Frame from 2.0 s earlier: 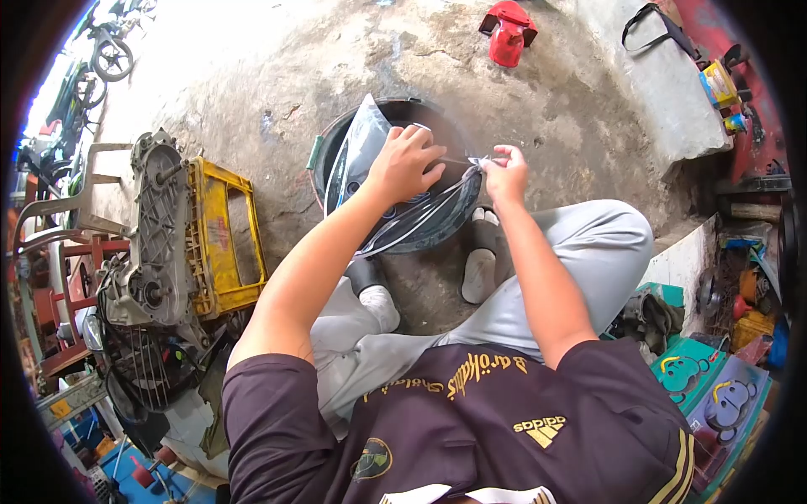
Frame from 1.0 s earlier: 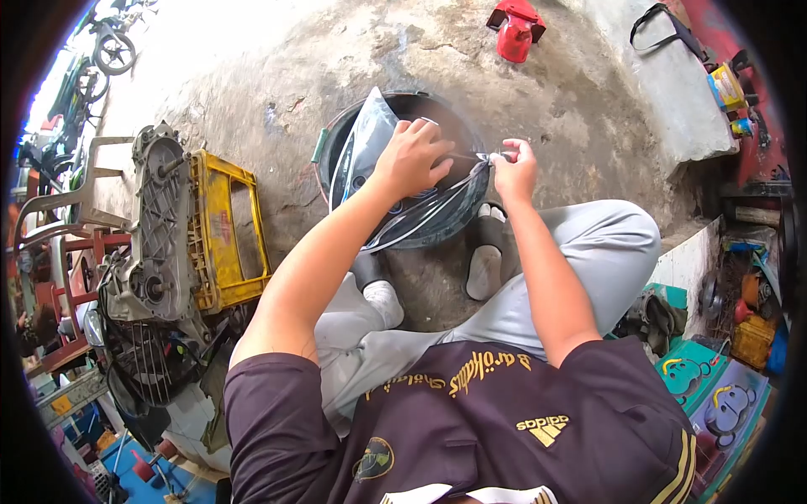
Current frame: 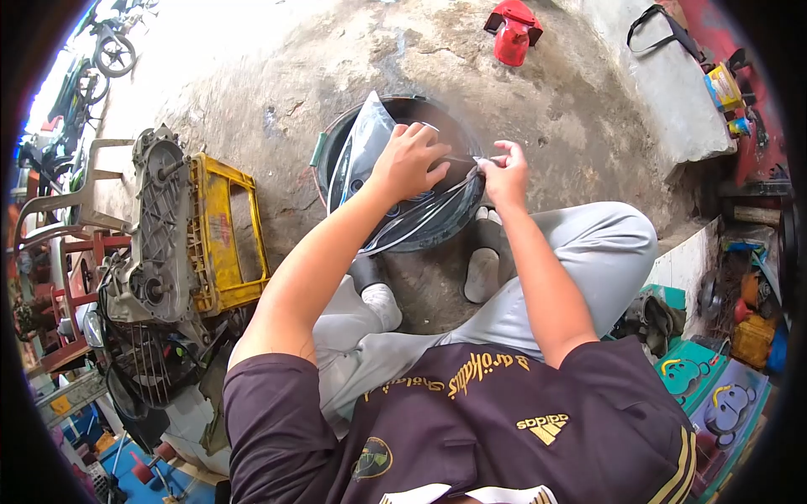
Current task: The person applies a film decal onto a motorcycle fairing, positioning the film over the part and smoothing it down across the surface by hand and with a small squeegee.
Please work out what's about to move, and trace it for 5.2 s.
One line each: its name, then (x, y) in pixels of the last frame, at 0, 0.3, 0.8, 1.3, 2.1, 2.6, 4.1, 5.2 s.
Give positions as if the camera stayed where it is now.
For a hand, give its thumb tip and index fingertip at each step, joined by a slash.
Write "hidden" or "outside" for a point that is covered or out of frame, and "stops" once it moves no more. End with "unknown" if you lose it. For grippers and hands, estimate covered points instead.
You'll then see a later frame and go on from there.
small dark squeegee: (496, 160) (497, 160) (497, 161) (500, 158) (498, 157) (496, 157) (495, 158) (470, 158)
right hand: (482, 164)/(493, 146) (484, 161)/(497, 144) (480, 163)/(494, 146) (486, 161)/(499, 145) (489, 162)/(498, 143) (488, 157)/(497, 140) (488, 158)/(494, 143) (463, 161)/(469, 141)

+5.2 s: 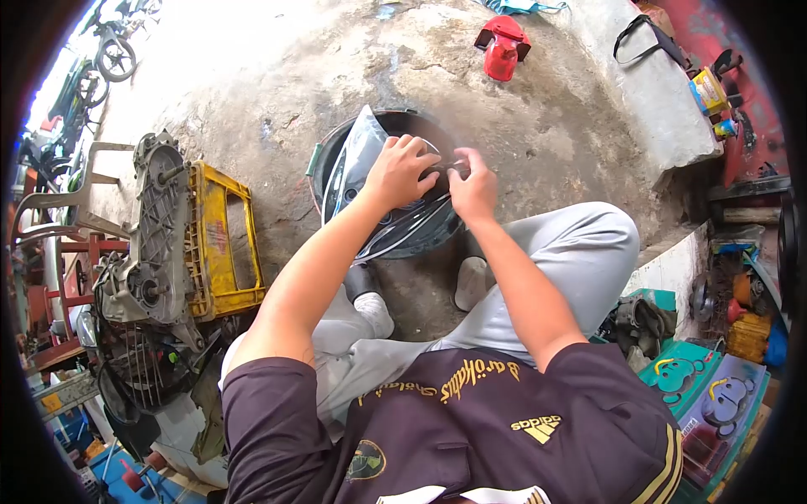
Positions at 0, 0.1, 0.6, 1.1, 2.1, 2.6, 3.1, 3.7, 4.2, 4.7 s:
small dark squeegee: (459, 168) (475, 165) (469, 164) (445, 163) (440, 152) (432, 150) (443, 155) (404, 143) (385, 125) (375, 107)
left hand: (436, 177)/(438, 161) (435, 176)/(436, 161) (408, 182)/(383, 127) (410, 175)/(373, 129) (395, 158)/(374, 130) (385, 153)/(371, 131) (379, 151)/(369, 135) stops
right hand: (452, 170)/(458, 151) (469, 166)/(479, 147) (465, 168)/(474, 149) (435, 163)/(440, 148) (430, 156)/(435, 138) (424, 154)/(428, 138) (435, 160)/(438, 145) (398, 152)/(396, 140) (382, 132)/(377, 123) (371, 114)/(367, 104)

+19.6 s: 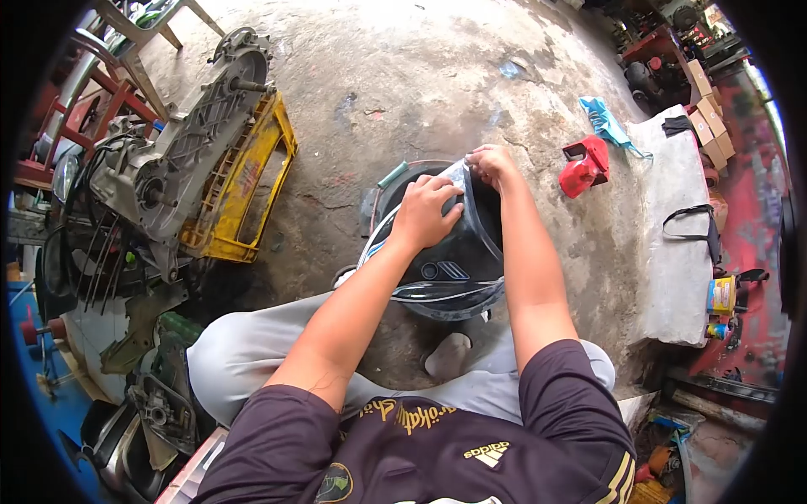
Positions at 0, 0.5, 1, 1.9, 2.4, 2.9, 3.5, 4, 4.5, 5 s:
right hand: (466, 157)/(469, 155) (468, 163)/(470, 164) (467, 159)/(468, 159) (466, 155)/(467, 156) (467, 162)/(468, 162) (467, 160)/(466, 160) (465, 158)/(464, 161) (469, 160)/(468, 162) (468, 156)/(468, 157) (553, 174)/(554, 176)

